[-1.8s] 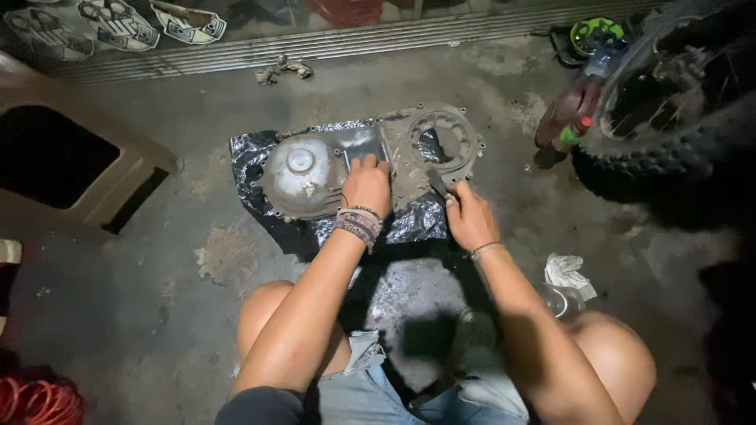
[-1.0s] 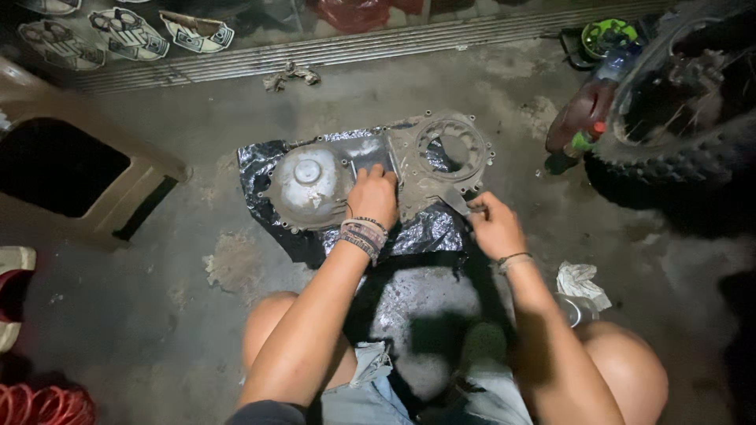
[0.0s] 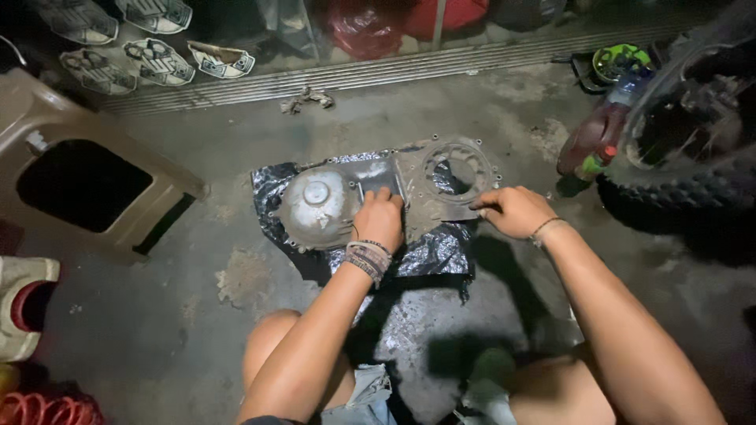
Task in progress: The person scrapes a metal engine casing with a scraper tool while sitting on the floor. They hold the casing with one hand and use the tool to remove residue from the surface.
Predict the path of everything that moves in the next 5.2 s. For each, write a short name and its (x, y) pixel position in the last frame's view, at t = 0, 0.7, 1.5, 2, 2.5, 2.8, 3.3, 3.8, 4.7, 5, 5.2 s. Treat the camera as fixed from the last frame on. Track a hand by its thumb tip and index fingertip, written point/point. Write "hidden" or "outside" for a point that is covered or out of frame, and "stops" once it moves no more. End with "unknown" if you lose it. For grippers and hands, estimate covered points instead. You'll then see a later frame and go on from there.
metal scraper tool: (468, 213) (452, 207) (449, 209) (441, 209) (461, 212) (459, 214) (446, 199) (438, 192) (447, 198) (446, 197) (433, 182)
right hand: (481, 210)/(476, 209) (461, 206)/(461, 202) (458, 206)/(459, 203) (445, 205)/(445, 202) (473, 212)/(475, 207) (473, 216)/(476, 212) (464, 210)/(459, 208) (455, 200)/(451, 196) (464, 206)/(461, 208) (465, 204)/(461, 204) (445, 190)/(442, 191)

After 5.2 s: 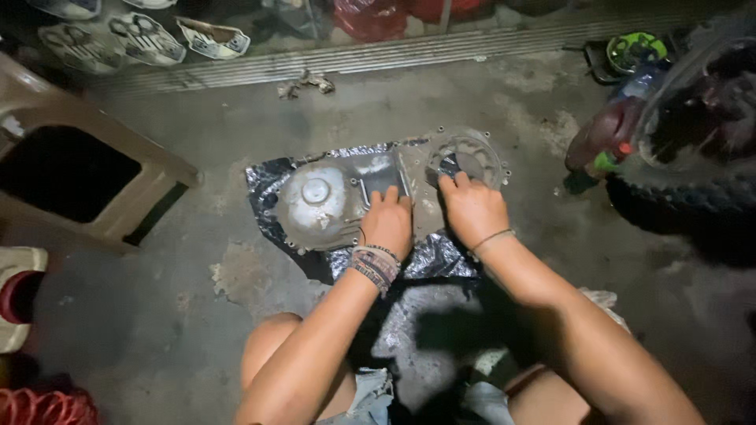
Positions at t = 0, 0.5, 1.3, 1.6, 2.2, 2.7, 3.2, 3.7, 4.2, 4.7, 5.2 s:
metal scraper tool: (439, 181) (462, 184) (457, 207) (450, 205) (441, 194) (440, 192) (438, 223) (443, 227) (439, 196) (441, 186) (438, 176)
left hand: (407, 214)/(401, 212) (409, 212)/(402, 211) (406, 217)/(405, 210) (408, 214)/(407, 213) (408, 210)/(407, 209) (408, 210)/(408, 208) (408, 206)/(400, 209) (388, 215)/(392, 210) (384, 212)/(390, 205) stops
right hand: (452, 190)/(448, 190) (480, 197)/(486, 190) (478, 231)/(470, 225) (466, 231)/(457, 225) (454, 214)/(448, 210) (458, 212)/(451, 208) (450, 246)/(451, 236) (452, 252)/(453, 237) (445, 216)/(444, 203) (456, 207)/(453, 189) (450, 182)/(447, 172)

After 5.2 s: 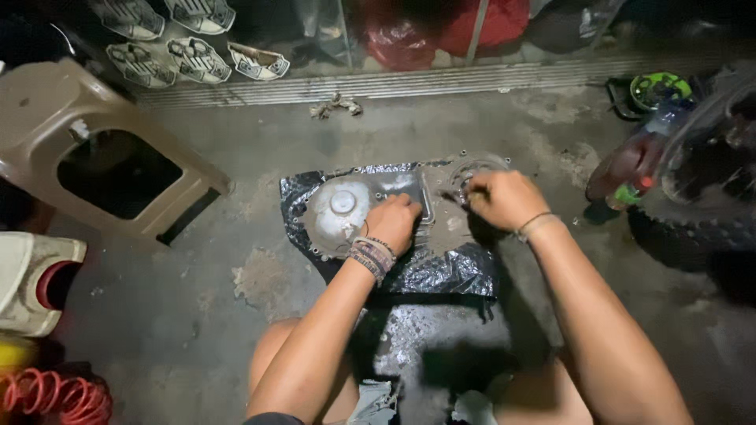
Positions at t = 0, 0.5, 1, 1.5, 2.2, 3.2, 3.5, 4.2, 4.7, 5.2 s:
metal scraper tool: (461, 195) (450, 160) (453, 188) (448, 201) (445, 214) (442, 203) (439, 199) (441, 193) (453, 205) (460, 216)
left hand: (404, 225)/(414, 217) (406, 226)/(397, 196) (407, 227)/(395, 199) (403, 224)/(405, 209) (409, 228)/(420, 215) (412, 222)/(423, 216) (410, 229)/(421, 217) stops
right hand: (472, 201)/(470, 191) (458, 163)/(466, 152) (470, 195)/(469, 184) (459, 215)/(459, 203) (458, 236)/(460, 224) (452, 222)/(454, 210) (446, 218)/(443, 208) (448, 215)/(448, 200) (454, 234)/(455, 213) (466, 240)/(467, 220)

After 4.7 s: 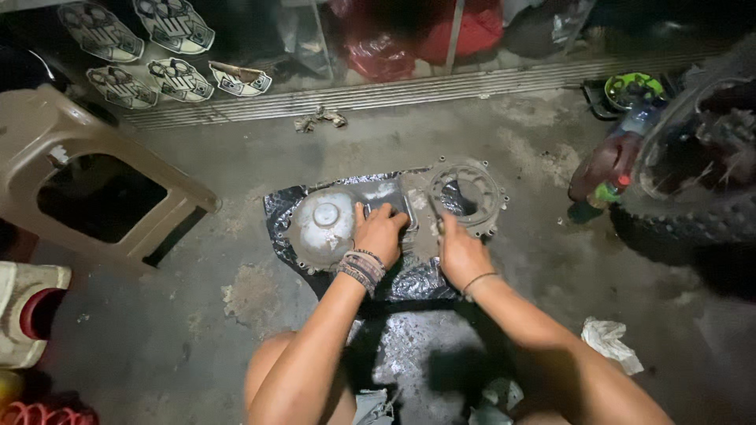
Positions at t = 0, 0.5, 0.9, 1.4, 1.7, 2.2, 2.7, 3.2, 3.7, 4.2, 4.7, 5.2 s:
metal scraper tool: (436, 214) (444, 224) (442, 228) (437, 227) (439, 234) (449, 249) (455, 249) (445, 226) (440, 220) (435, 208) (438, 217) (450, 235)
right hand: (438, 243)/(439, 222) (450, 248)/(451, 228) (451, 257)/(445, 230) (453, 256)/(447, 232) (453, 263)/(446, 238) (463, 267)/(454, 253) (472, 269)/(462, 250) (468, 234)/(455, 229) (472, 244)/(454, 220) (466, 231)/(452, 213) (465, 239)/(453, 221) (467, 247)/(453, 226)

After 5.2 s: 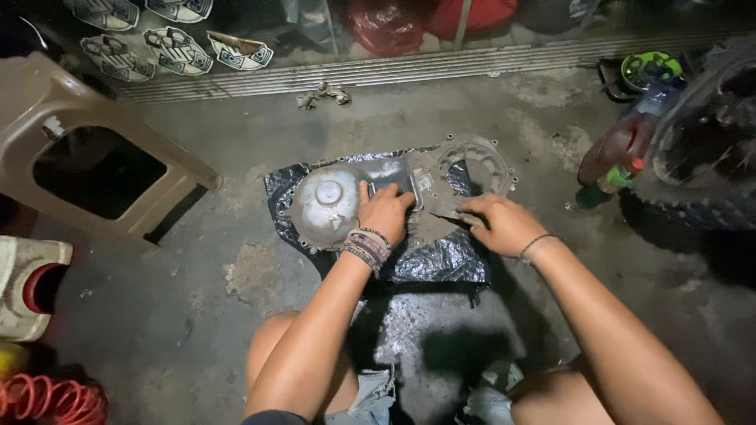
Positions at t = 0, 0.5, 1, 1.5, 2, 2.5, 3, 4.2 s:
metal scraper tool: (456, 217) (456, 214) (468, 211) (465, 216) (454, 218) (445, 194) (445, 213) (449, 240)
left hand: (397, 217)/(411, 204) (393, 220)/(409, 204) (383, 216)/(384, 205) (383, 214)/(390, 202) (384, 216)/(392, 202) (385, 222)/(391, 201) (386, 215)/(391, 202) (386, 217)/(392, 210)
right hand: (473, 230)/(459, 208) (478, 221)/(464, 210) (505, 222)/(482, 204) (494, 226)/(478, 211) (479, 227)/(464, 213) (468, 211)/(458, 186) (460, 224)/(452, 213) (468, 247)/(458, 240)

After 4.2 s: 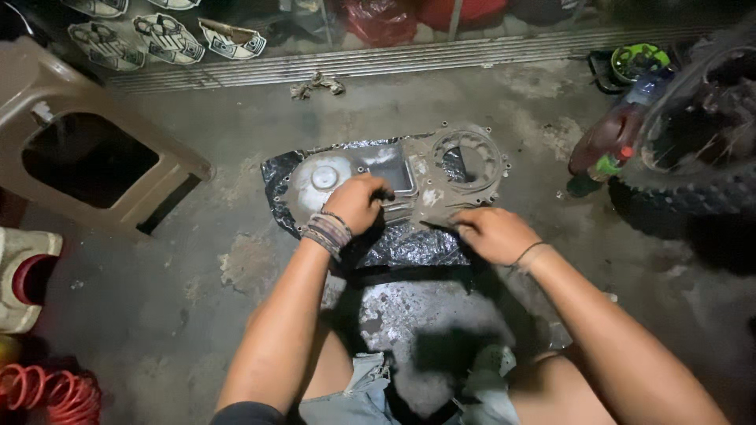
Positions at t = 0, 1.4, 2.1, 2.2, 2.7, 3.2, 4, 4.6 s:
metal scraper tool: (443, 224) (468, 200) (471, 204) (465, 201) (469, 205) (467, 205) (446, 193) (444, 189)
left hand: (381, 202)/(387, 195) (381, 217)/(387, 205) (390, 218)/(403, 184) (395, 219)/(407, 184) (407, 211)/(404, 197) (410, 204)/(407, 197) stops
right hand: (462, 230)/(452, 224) (492, 206)/(482, 200) (489, 220)/(484, 210) (479, 213)/(474, 205) (485, 218)/(481, 208) (478, 222)/(476, 210) (451, 205)/(453, 190) (460, 224)/(449, 200)

